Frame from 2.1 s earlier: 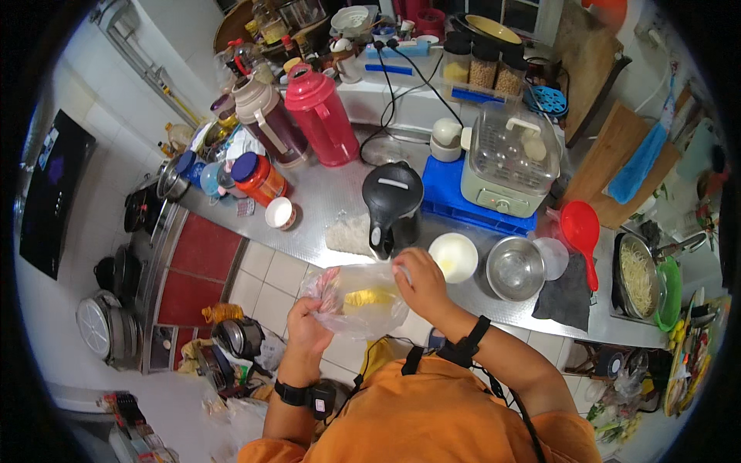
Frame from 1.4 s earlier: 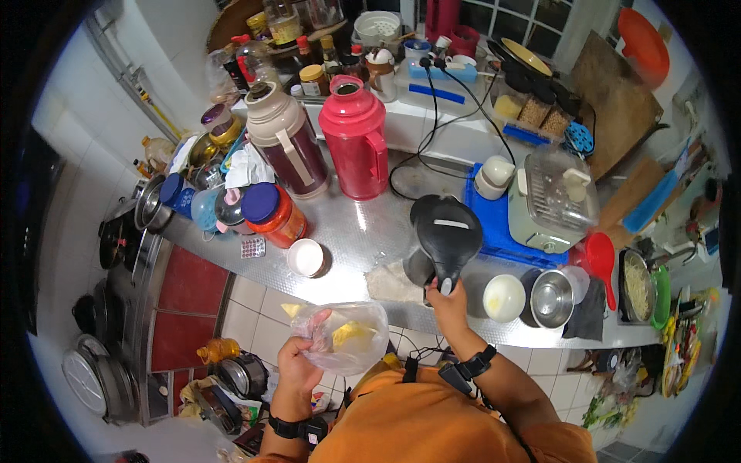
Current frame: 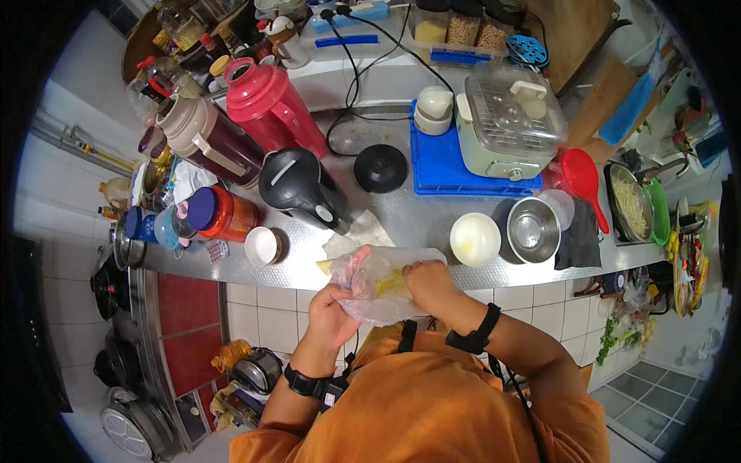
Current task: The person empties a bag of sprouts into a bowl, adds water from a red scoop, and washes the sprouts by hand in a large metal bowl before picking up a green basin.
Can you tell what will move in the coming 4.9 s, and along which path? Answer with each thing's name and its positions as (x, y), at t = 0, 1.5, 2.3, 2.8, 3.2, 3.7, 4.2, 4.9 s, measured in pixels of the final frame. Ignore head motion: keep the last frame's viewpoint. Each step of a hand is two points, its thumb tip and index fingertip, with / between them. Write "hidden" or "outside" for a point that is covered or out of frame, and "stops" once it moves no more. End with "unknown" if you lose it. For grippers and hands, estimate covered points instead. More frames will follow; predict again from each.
small clear bag of yellow powder: (382, 285) (423, 276) (426, 275) (420, 278) stops
small white plastic spoon: hidden (441, 271) (492, 240) (477, 247) (465, 253) (449, 261) (487, 233) hidden
left hand: (346, 292)/(366, 255) (399, 280)/(407, 231) (399, 278)/(406, 228) (400, 293)/(412, 240) (403, 299)/(414, 245) (392, 292)/(402, 240) (392, 291)/(399, 240) (400, 291)/(414, 240)
right hand: (417, 285)/(415, 277) (467, 280)/(459, 278) (507, 262)/(503, 250) (435, 281)/(428, 274) (425, 276)/(419, 275) (477, 268)/(467, 264) (500, 255)/(495, 241) (408, 282)/(403, 278)

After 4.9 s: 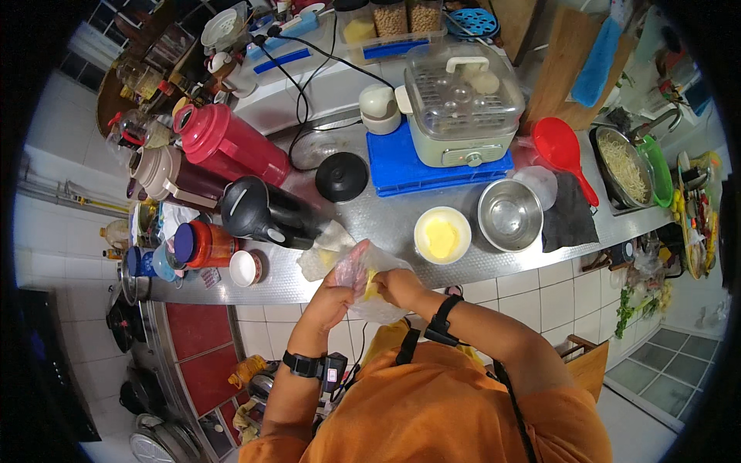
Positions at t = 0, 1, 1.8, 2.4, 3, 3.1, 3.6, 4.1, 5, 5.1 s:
small clear bag of yellow powder: (372, 284) (384, 281) (378, 289) (357, 309) (363, 380) (369, 395) outside outside outside outside
small white plastic spoon: hidden (427, 251) (450, 229) hidden hidden hidden hidden hidden hidden hidden
left hand: (356, 300)/(367, 246) (359, 290)/(369, 237) (349, 308)/(355, 253) (330, 346)/(330, 285) (359, 415)/(327, 390) (363, 425)/(333, 408) (380, 459)/outside outside outside outside
right hand: (382, 286)/(377, 281) (463, 254)/(452, 245) (475, 246)/(467, 235) (401, 301)/(392, 289) (385, 343)/(375, 343) (384, 358)/(377, 358) outside (338, 443)/(333, 443) (347, 402)/(348, 401) (349, 399)/(350, 398)

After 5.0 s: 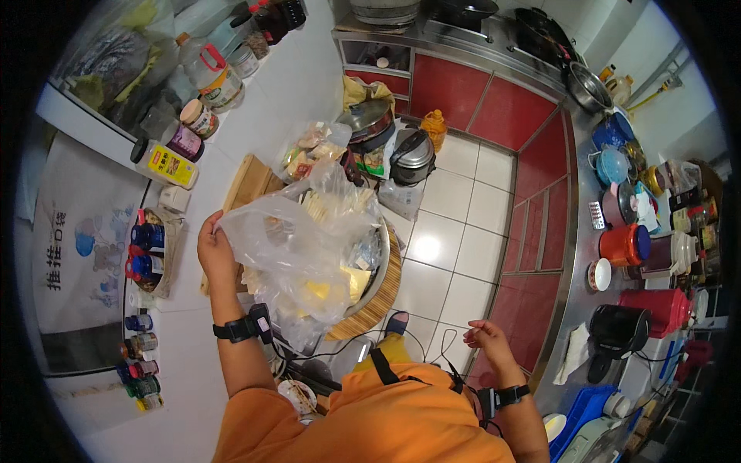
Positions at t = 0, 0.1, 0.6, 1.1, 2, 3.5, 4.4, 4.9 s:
large translucent plastic bag: (284, 241) (279, 240) (297, 235) hidden hidden hidden hidden outside
left hand: (222, 231)/(224, 217) (216, 234)/(217, 218) (247, 226)/(222, 212) (445, 250)/(437, 243) (552, 452)/(553, 451) outside outside outside
right hand: (476, 330)/(470, 326) (477, 332)/(472, 328) (491, 359)/(487, 354) (527, 445)/(525, 437) outside outside outside outside

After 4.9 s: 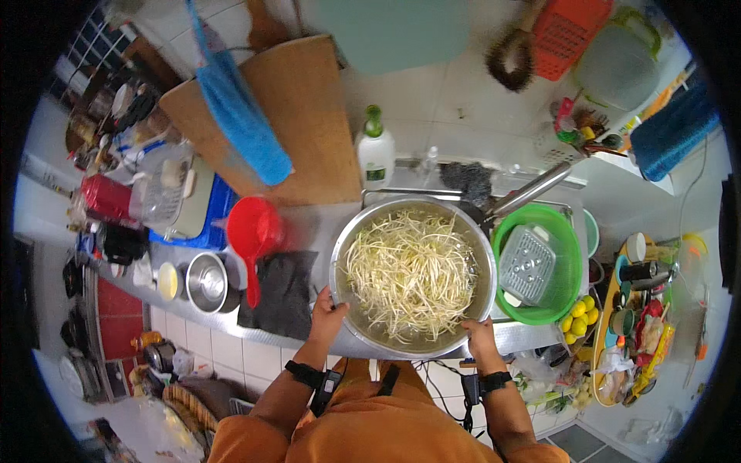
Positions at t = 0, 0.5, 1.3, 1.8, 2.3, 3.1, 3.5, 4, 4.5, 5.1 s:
large metal bowl: (412, 277) (358, 295) (345, 296) stops
bunch of bean sprouts: (410, 275) (355, 295) (350, 285) (346, 294) (341, 289) (338, 280) (342, 293) (337, 290) (336, 292) (344, 288)
left hand: (346, 305)/(342, 285) (296, 333)/(288, 317) (338, 321)/(352, 281) (324, 288)/(299, 264) (330, 304)/(325, 274) (339, 331)/(340, 298) (306, 291)/(298, 274) (324, 302)/(319, 289) (315, 324)/(304, 287) (325, 319)/(330, 288)
right hand: (463, 323)/(465, 307) (417, 338)/(416, 321) (365, 323)/(363, 284) (376, 283)/(408, 269) (347, 299)/(357, 263) (363, 327)/(356, 288) (384, 298)/(403, 274) (348, 305)/(361, 279) (382, 325)/(381, 286) (367, 329)/(361, 294)

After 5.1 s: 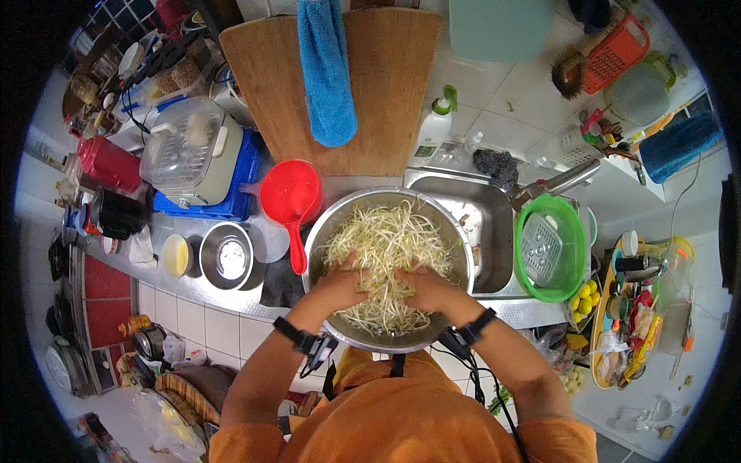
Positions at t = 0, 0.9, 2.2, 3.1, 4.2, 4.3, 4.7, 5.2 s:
left hand: (363, 294)/(368, 263) (371, 272)/(368, 242) (359, 259)/(347, 260) (371, 296)/(364, 256) (371, 289)/(365, 265) (368, 293)/(358, 268) (372, 303)/(371, 270) (356, 302)/(368, 281)
right hand: (406, 304)/(398, 269) (415, 266)/(422, 228) (418, 266)/(441, 257) (422, 290)/(416, 257) (409, 278)/(402, 260) (412, 279)/(407, 261) (397, 282)/(380, 253) (411, 290)/(389, 269)

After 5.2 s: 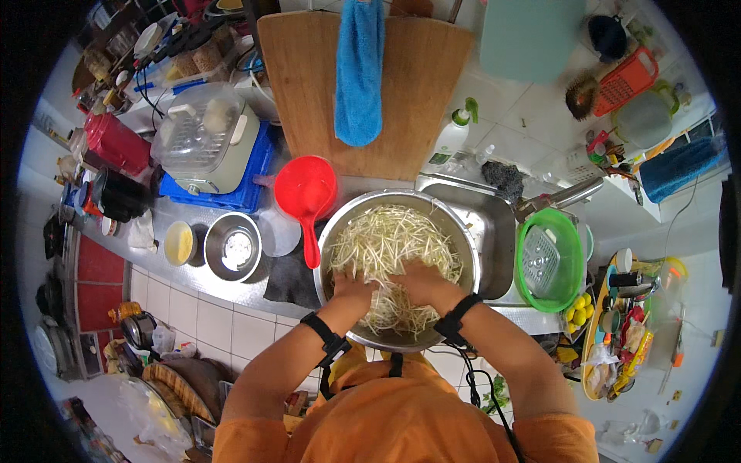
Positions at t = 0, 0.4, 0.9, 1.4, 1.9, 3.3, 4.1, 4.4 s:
bunch of bean sprouts: (394, 262) (394, 263) (399, 265) (386, 265) (398, 243) (402, 255) (390, 265) (401, 251)
left hand: (361, 302)/(374, 282) (364, 298)/(375, 280) (372, 288)/(377, 253) (374, 263)/(357, 253) (389, 265)/(375, 226) (370, 282)/(371, 247) (373, 262)/(364, 253) (372, 270)/(363, 242)
right hand: (416, 292)/(396, 271) (406, 292)/(395, 274) (427, 282)/(420, 246) (394, 261)/(415, 246) (411, 265)/(419, 222) (442, 266)/(439, 233) (406, 259)/(416, 254) (425, 273)/(431, 240)

